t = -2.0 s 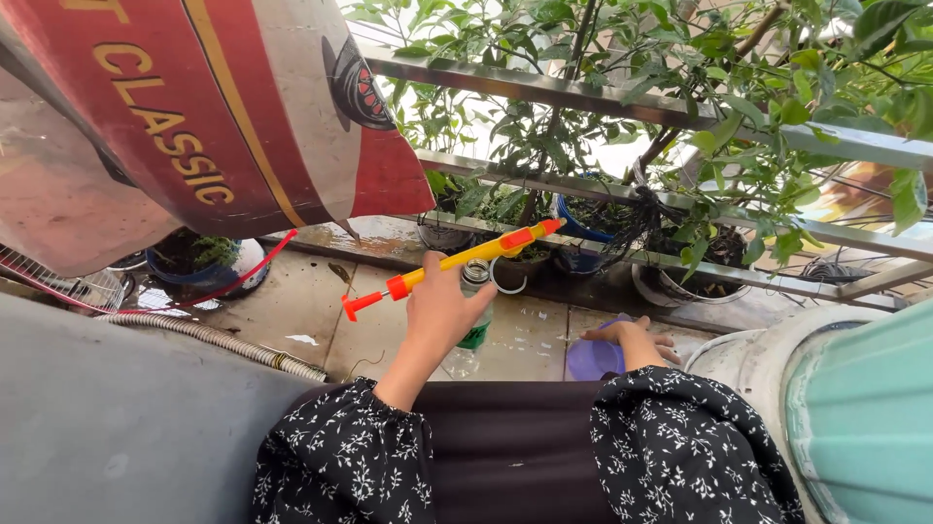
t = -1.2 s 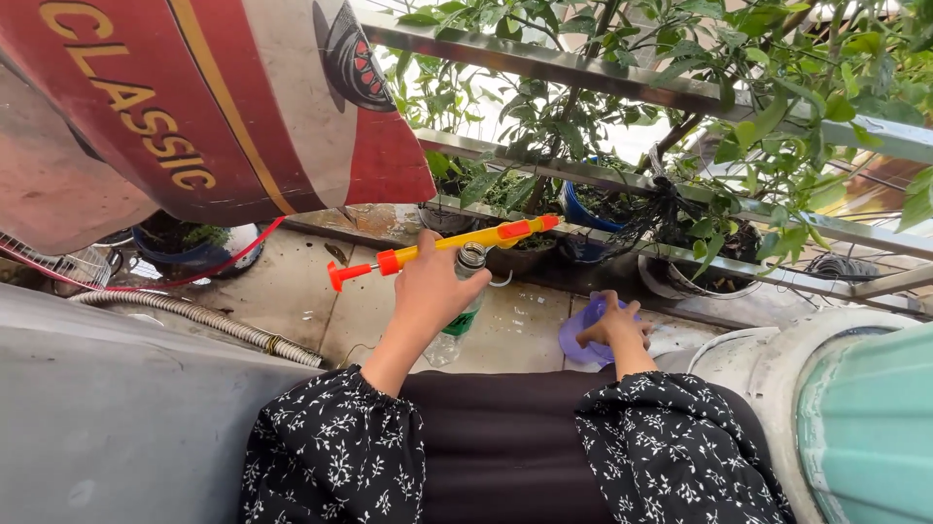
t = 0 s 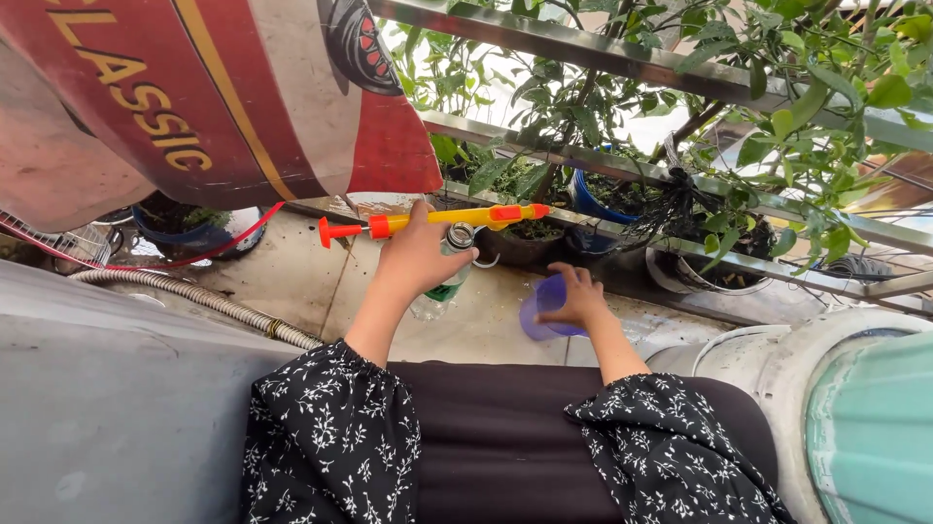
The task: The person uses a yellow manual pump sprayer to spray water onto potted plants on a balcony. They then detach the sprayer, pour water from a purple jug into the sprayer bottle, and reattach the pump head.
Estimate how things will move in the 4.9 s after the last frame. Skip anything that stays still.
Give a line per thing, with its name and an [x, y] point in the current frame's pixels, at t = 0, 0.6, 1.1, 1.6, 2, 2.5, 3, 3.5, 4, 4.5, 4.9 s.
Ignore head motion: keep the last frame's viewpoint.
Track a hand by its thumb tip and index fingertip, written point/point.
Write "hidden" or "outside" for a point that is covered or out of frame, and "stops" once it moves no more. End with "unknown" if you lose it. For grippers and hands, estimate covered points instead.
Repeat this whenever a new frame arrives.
yellow and orange pump sprayer head: [437, 218] [429, 218] [426, 218] [424, 219] [423, 217] [431, 216] [468, 224] [487, 230] [496, 233] stops
clear plastic bottle with green label: [443, 279] [436, 281] [433, 281] [429, 283] [430, 280] [438, 277] [476, 268] [496, 273] stops
purple plastic jug: [553, 309] [556, 307] [556, 307] [556, 302] [571, 288] [570, 268] [607, 266] [599, 289] [598, 294] stops
left hand: [476, 256]/[449, 232] [469, 251]/[440, 231] [464, 254]/[438, 233] [460, 254]/[433, 231] [460, 252]/[432, 231] [468, 250]/[441, 229] [509, 271]/[490, 241] [529, 279]/[508, 248] [529, 286]/[515, 254] [528, 292]/[514, 257] [525, 292]/[514, 258]
right hand: [537, 321]/[553, 267] [581, 308]/[582, 334] [582, 311]/[585, 332] [585, 303]/[587, 320] [603, 295]/[597, 307] [610, 264]/[615, 288] [666, 255]/[675, 285] [653, 276]/[657, 300] [652, 279]/[660, 311] stops

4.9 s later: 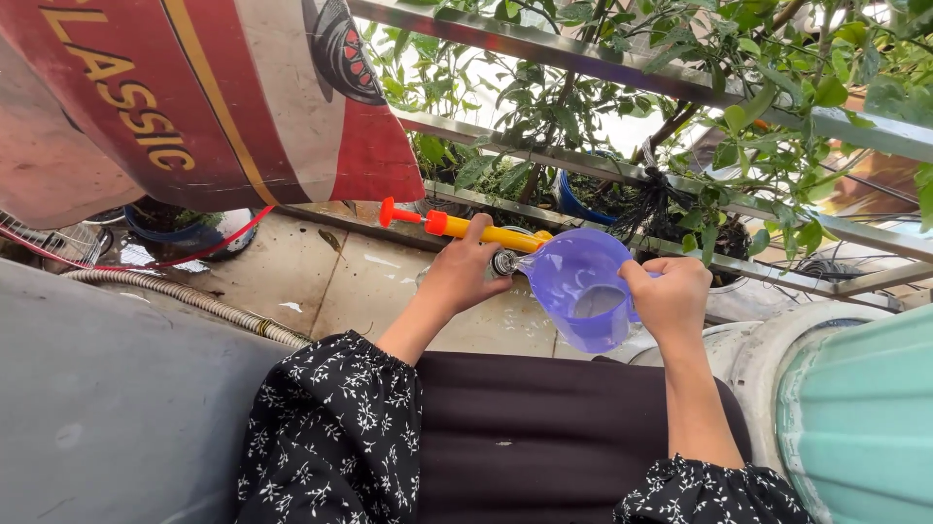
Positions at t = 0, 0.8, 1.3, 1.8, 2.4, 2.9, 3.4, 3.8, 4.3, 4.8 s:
yellow and orange pump sprayer head: [485, 233] [488, 239] [490, 241] [492, 245] [493, 247] [496, 250] stops
clear plastic bottle with green label: [480, 272] [485, 275] [486, 277] [489, 280] [490, 283] stops
left hand: [508, 284]/[499, 252] [509, 287]/[499, 257] [509, 290]/[501, 260] [507, 293]/[501, 264] [506, 297]/[502, 265] [507, 298]/[504, 267] [508, 300]/[504, 271] stops

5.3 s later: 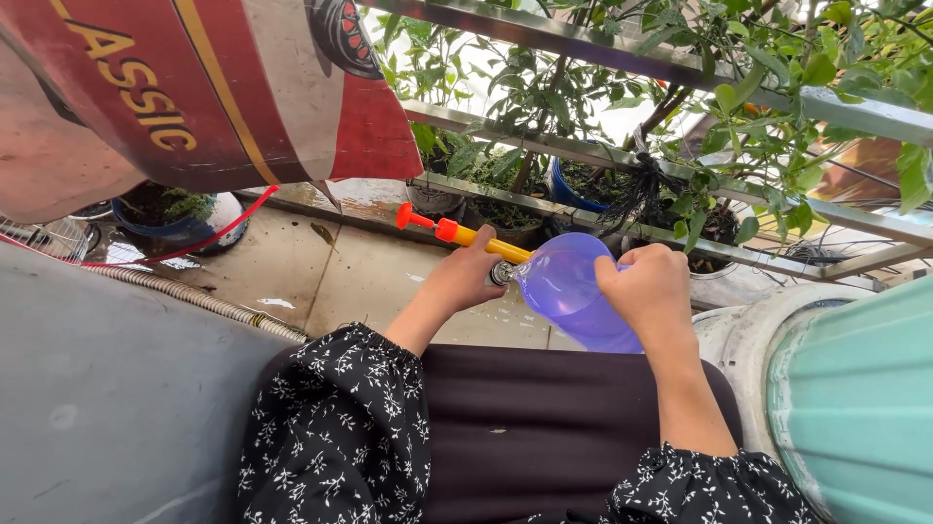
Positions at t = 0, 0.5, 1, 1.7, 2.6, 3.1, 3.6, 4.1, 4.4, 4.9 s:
right hand: [613, 270]/[614, 283] [611, 270]/[614, 282] [606, 264]/[611, 281] [598, 265]/[608, 284] [595, 263]/[608, 277] stops

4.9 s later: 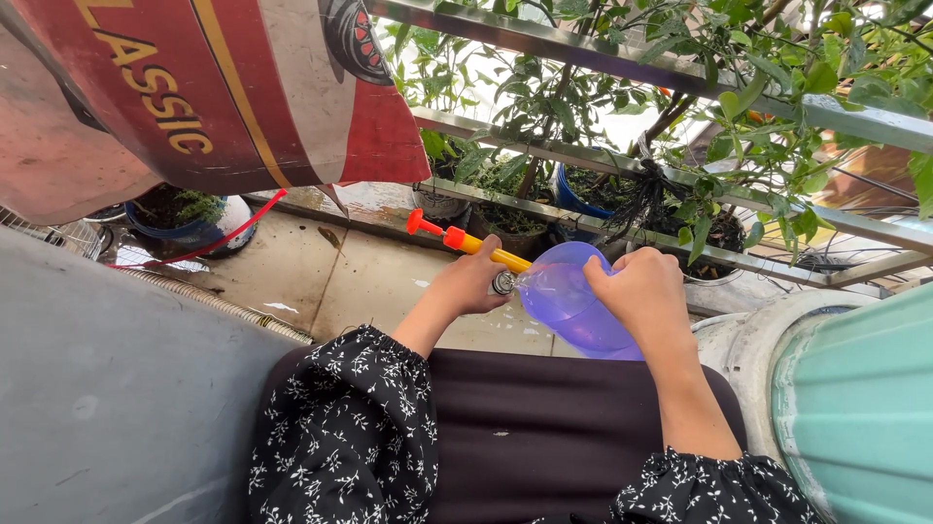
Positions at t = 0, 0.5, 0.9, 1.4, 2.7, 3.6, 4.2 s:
yellow and orange pump sprayer head: [497, 255] [498, 256] [498, 256] [498, 257] [449, 215] [439, 217] [447, 223]
clear plastic bottle with green label: [490, 285] [490, 286] [491, 286] [490, 286] [462, 254] [455, 255] [464, 261]
purple plastic jug: [577, 298] [577, 298] [576, 298] [576, 298] [563, 290] [540, 299] [554, 313]
left hand: [503, 302]/[503, 279] [503, 302]/[503, 280] [504, 303]/[501, 281] [504, 303]/[501, 281] [484, 245]/[452, 217] [479, 257]/[457, 232] [486, 264]/[463, 239]
right hand: [594, 267]/[606, 284] [593, 267]/[604, 284] [592, 268]/[604, 284] [589, 269]/[603, 285] [596, 277]/[598, 302] [567, 299]/[572, 311] [589, 330]/[595, 333]

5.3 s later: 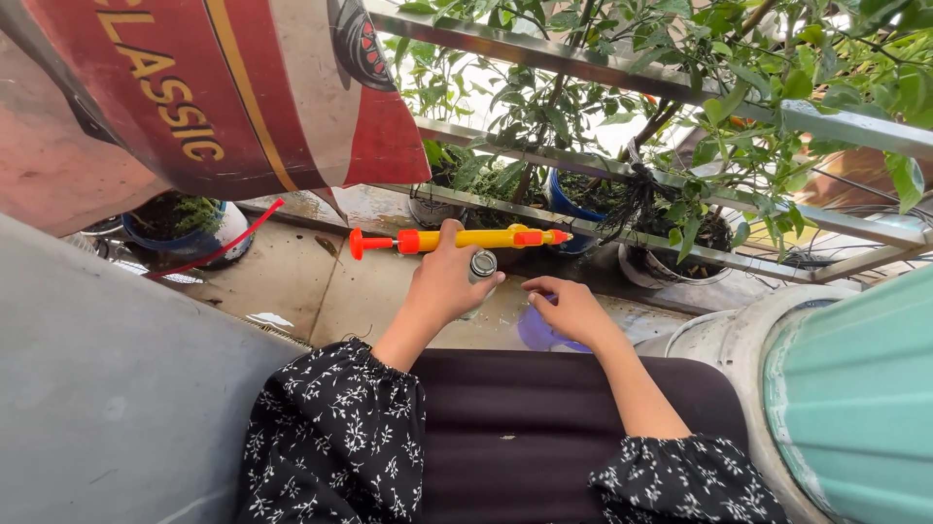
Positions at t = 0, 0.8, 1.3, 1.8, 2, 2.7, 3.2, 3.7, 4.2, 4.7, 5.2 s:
yellow and orange pump sprayer head: [464, 239] [489, 253] [597, 167] [762, 167] [782, 164] [700, 163] [545, 201] [512, 225] [502, 232] [472, 254] [492, 240]
clear plastic bottle with green label: [477, 282] [496, 302] [480, 291] [463, 288] [461, 280] [467, 282] [497, 298] [509, 305] [508, 307] stops
left hand: [500, 281]/[478, 254] [521, 304]/[511, 284] [511, 286]/[499, 273] [489, 277]/[477, 270] [483, 269]/[473, 262] [490, 277]/[477, 264] [518, 298]/[508, 280] [530, 311]/[521, 293] [530, 313]/[521, 297] [531, 315]/[522, 297] [527, 307]/[517, 295]
right hand: [532, 296]/[524, 286] [549, 277]/[544, 251] [615, 239]/[625, 218] [700, 239]/[705, 208] [716, 243]/[718, 219] [678, 246]/[673, 220] [577, 268]/[581, 246] [554, 282]/[554, 257] [544, 286]/[545, 259] [516, 300]/[517, 275] [514, 293]/[525, 251]

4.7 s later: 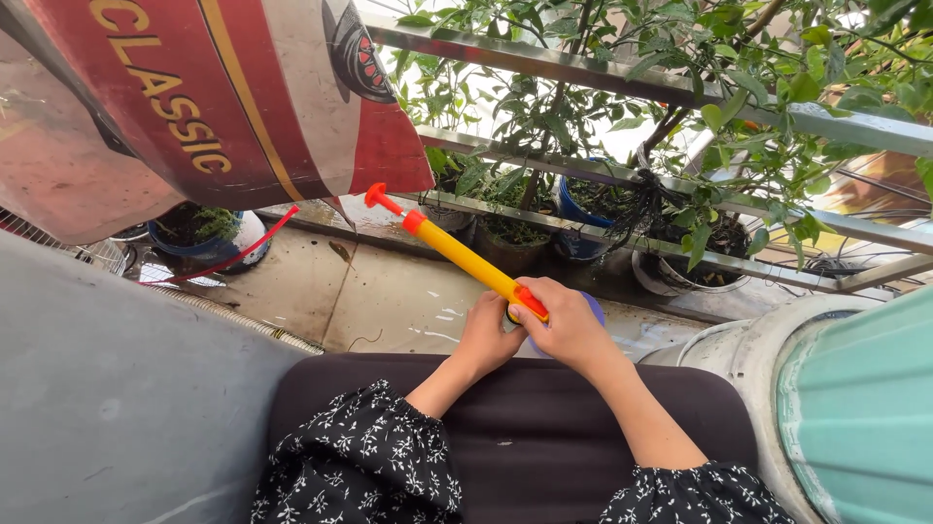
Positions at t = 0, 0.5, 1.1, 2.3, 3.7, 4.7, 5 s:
yellow and orange pump sprayer head: [469, 262] [489, 248] [515, 257] [541, 294] [513, 359] [459, 250] [472, 243]
clear plastic bottle with green label: [510, 320] [508, 321] [516, 323] [495, 303] [491, 302] [504, 303] [506, 303]
left hand: [532, 323]/[524, 305] [527, 315]/[519, 303] [543, 325]/[531, 304] [526, 302]/[508, 294] [518, 298]/[502, 296] [524, 305]/[516, 291] [529, 302]/[516, 290]
right hand: [513, 309]/[515, 284] [510, 302]/[521, 260] [528, 311]/[499, 273] [510, 303]/[511, 277] [484, 279]/[485, 261] [506, 299]/[541, 295] [506, 294]/[545, 299]

